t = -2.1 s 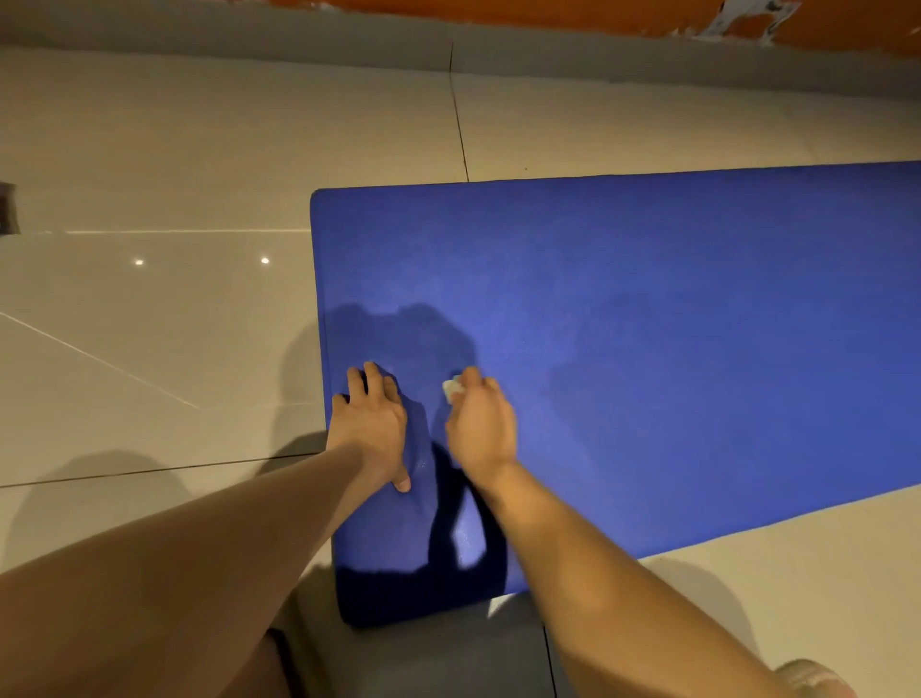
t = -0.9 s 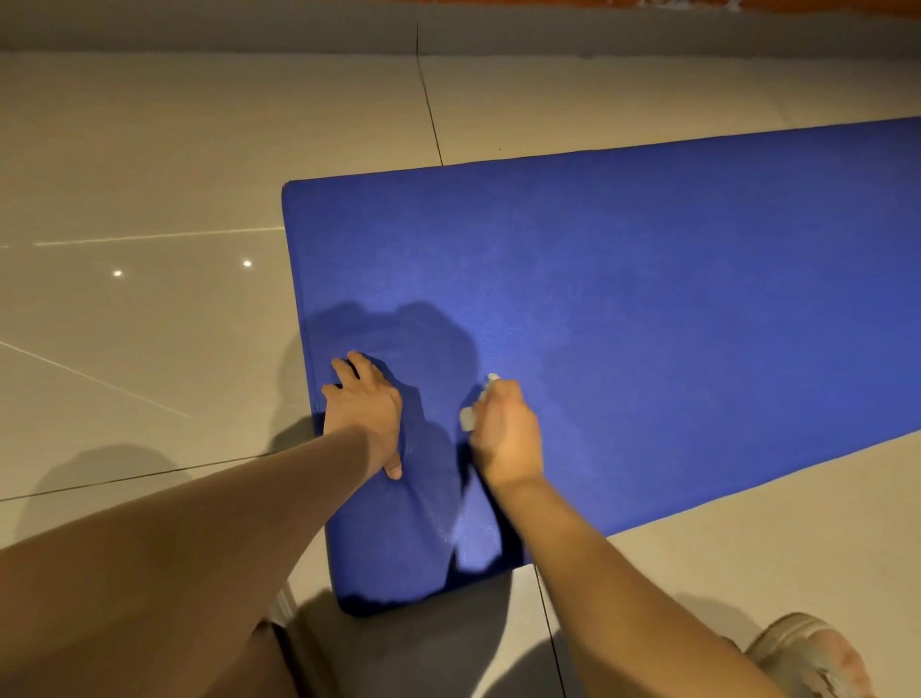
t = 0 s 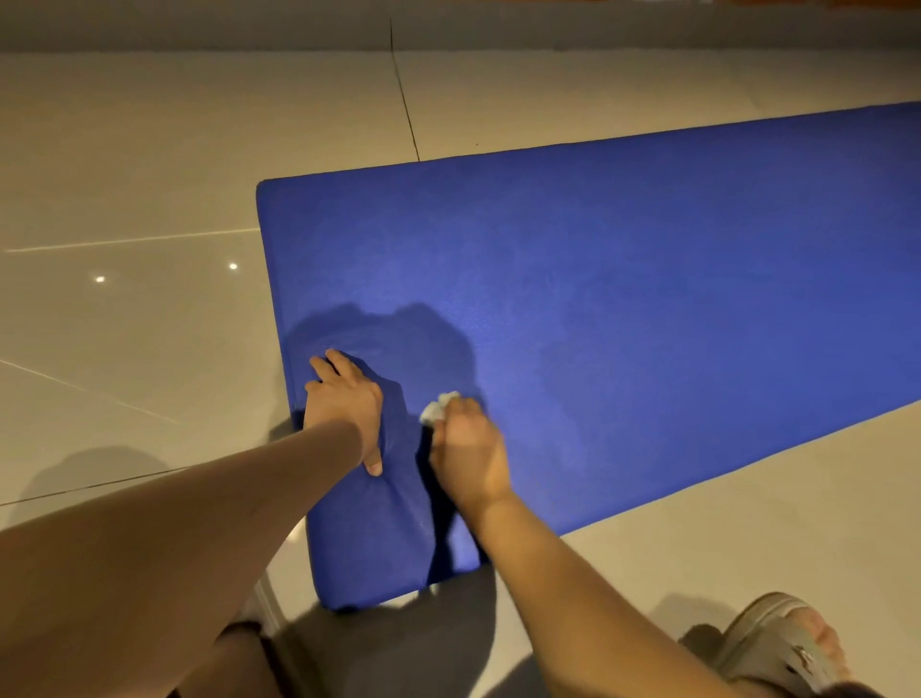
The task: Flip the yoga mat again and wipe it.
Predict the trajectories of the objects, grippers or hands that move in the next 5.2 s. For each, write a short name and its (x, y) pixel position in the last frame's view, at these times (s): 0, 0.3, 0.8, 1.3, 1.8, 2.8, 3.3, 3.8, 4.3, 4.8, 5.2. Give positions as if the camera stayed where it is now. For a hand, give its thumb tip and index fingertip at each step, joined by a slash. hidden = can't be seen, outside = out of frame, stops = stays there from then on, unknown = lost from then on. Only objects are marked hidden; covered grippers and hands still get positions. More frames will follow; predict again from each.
crumpled white wipe: (437, 409) (538, 396) (477, 423) (441, 453) (522, 429) (522, 458) (452, 470) (511, 459) (594, 465) (569, 472) (464, 512)
right hand: (449, 421)/(439, 421) (550, 417)/(546, 403) (484, 442)/(480, 427) (453, 468)/(446, 460) (526, 446)/(523, 434) (544, 489)/(534, 472) (463, 506)/(458, 499) (517, 487)/(514, 481) (599, 478)/(601, 481) (585, 511)/(573, 486) (470, 544)/(461, 527)

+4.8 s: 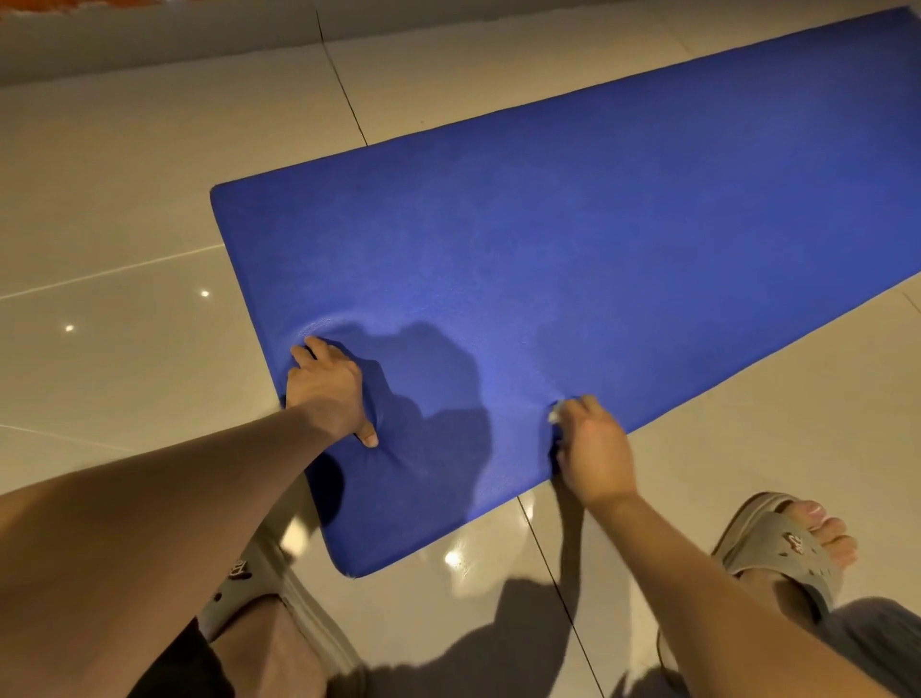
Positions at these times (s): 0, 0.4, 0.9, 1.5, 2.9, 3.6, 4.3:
crumpled white wipe: (557, 414) (463, 466) (510, 463) (528, 450) (497, 500) (479, 450) (446, 461)
left hand: (380, 446)/(323, 350) (379, 447)/(324, 351) (378, 442)/(331, 354) (383, 508)/(359, 425) (333, 509)/(341, 388) (331, 513)/(338, 393) (334, 506)/(348, 386)
right hand: (577, 448)/(563, 427) (474, 495)/(463, 480) (518, 490)/(512, 472) (535, 464)/(531, 462) (504, 516)/(493, 513) (494, 465)/(493, 460) (455, 479)/(454, 478)

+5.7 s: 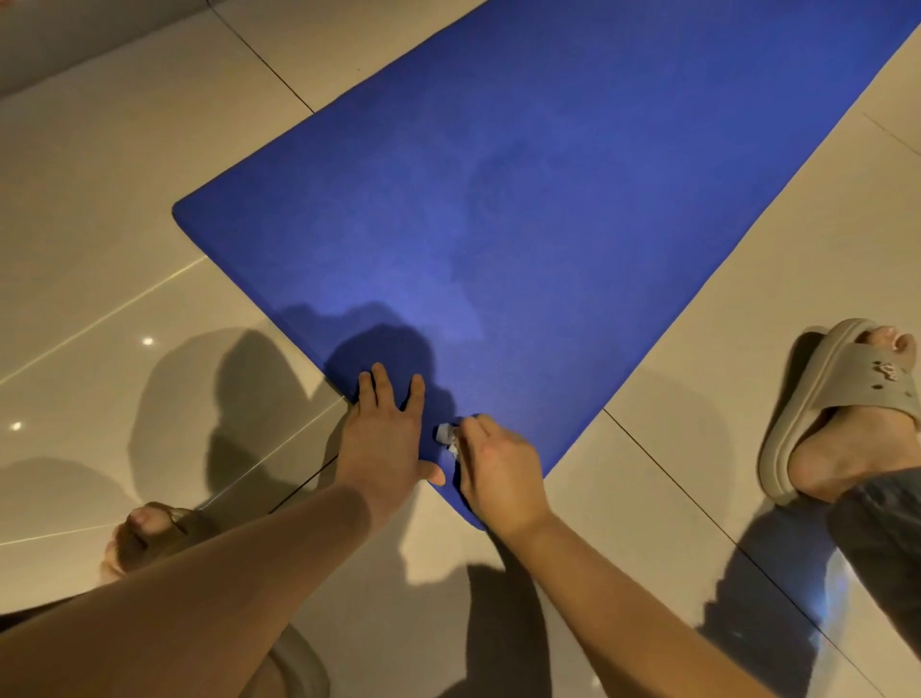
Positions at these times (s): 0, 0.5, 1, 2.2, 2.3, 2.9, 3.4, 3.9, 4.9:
crumpled white wipe: (446, 436) (455, 407) (503, 355) (493, 321) (439, 360) (443, 346) (491, 296) (484, 283) (434, 317)
left hand: (453, 468)/(418, 366) (430, 416)/(408, 365) (400, 364)/(347, 307) (392, 339)/(344, 307) (391, 339)/(343, 307) (388, 341)/(345, 309) stops
right hand: (464, 462)/(462, 453) (470, 425)/(469, 424) (519, 371)/(518, 370) (506, 334)/(504, 335) (454, 379)/(446, 370) (459, 365)/(454, 363) (500, 312)/(496, 313) (492, 287)/(492, 295) (456, 330)/(440, 324)

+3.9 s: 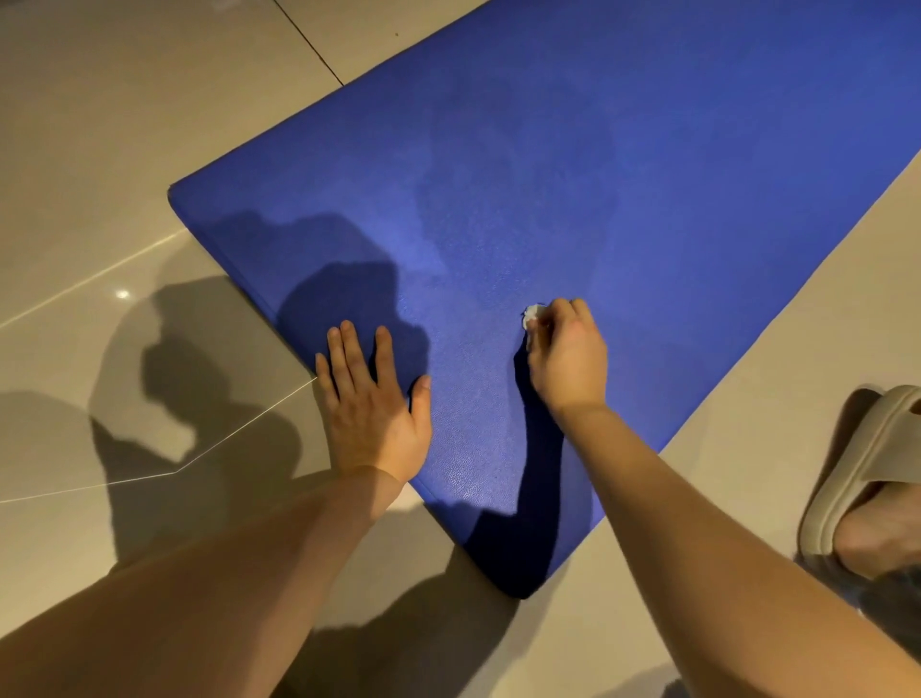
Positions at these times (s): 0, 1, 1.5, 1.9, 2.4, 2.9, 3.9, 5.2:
crumpled white wipe: (532, 315) (473, 349) (451, 369) (433, 342) (432, 336) (443, 309) (361, 327) (371, 338)
left hand: (418, 373)/(371, 332) (412, 376)/(370, 332) (428, 374)/(374, 333) (434, 376)/(373, 331) (426, 384)/(373, 334) (428, 384)/(374, 332) (340, 340)/(346, 347) (345, 353)/(357, 332)
right hand: (542, 320)/(540, 329) (497, 367)/(479, 357) (467, 373)/(459, 369) (453, 354)/(443, 347) (443, 347)/(433, 341) (455, 314)/(452, 324) (508, 474)/(532, 408) (522, 485)/(561, 363)

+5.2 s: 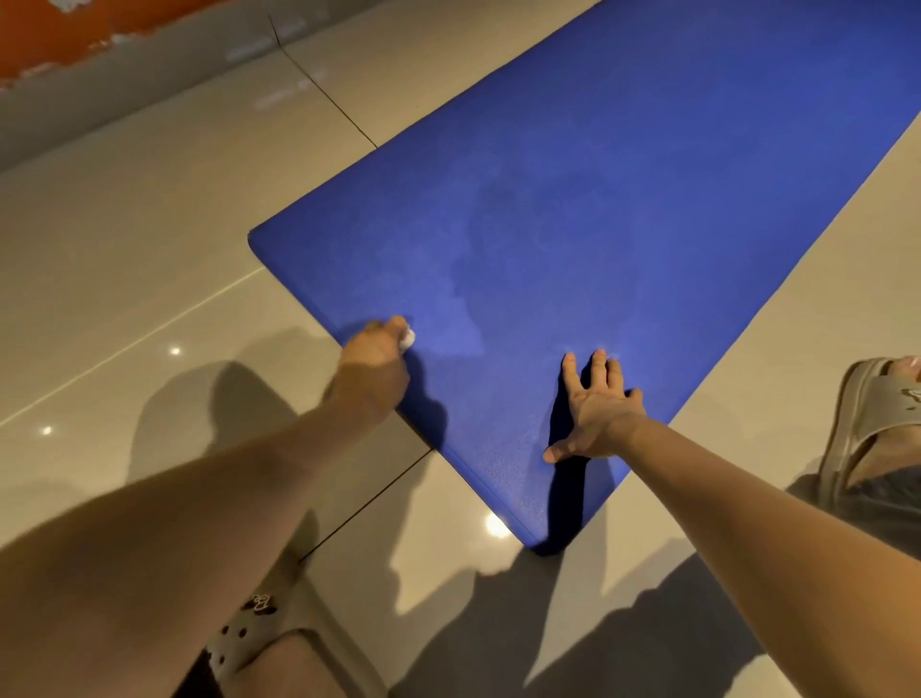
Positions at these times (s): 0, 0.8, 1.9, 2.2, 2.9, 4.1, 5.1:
crumpled white wipe: (407, 338) (494, 404) (478, 421) (556, 479) (576, 487) (597, 508) (562, 441)
left hand: (387, 351)/(396, 333) (481, 420)/(488, 410) (467, 422)/(458, 425) (536, 484)/(548, 485) (543, 498)/(552, 506) (575, 503)/(582, 493) (533, 445)/(542, 447)
right hand: (543, 458)/(569, 351) (568, 476)/(608, 377) (589, 496)/(606, 383) (589, 496)/(606, 383) (595, 498)/(606, 383) (605, 479)/(607, 385) (608, 475)/(603, 384)

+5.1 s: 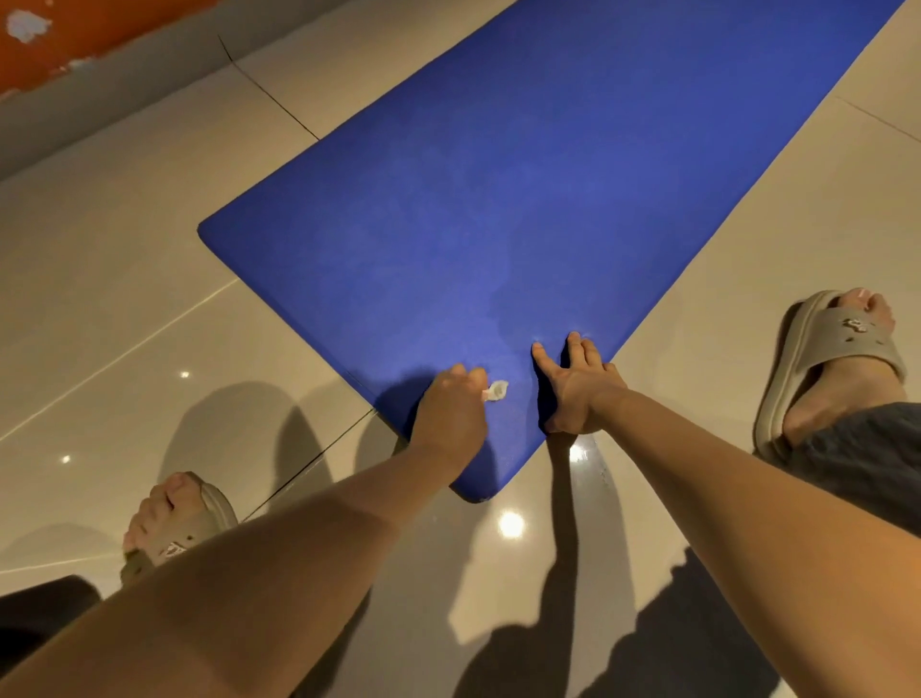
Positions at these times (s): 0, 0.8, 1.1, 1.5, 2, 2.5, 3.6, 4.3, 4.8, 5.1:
crumpled white wipe: (495, 391) (449, 412) (468, 451) (502, 489) (483, 480) (452, 464) (378, 377) (335, 321) (377, 370) (323, 309)
left hand: (468, 398)/(475, 398) (431, 416)/(432, 416) (457, 450)/(444, 464) (488, 488)/(486, 500) (479, 485)/(476, 492) (445, 453)/(443, 482) (375, 382)/(380, 391) (321, 328)/(330, 337) (365, 367)/(365, 390) (308, 309)/(316, 320)
right hand: (545, 424)/(537, 337) (484, 434)/(507, 370) (513, 451)/(502, 395) (502, 460)/(496, 395) (496, 463)/(496, 396) (498, 469)/(493, 396) (466, 436)/(481, 359) (467, 417)/(438, 348) stops

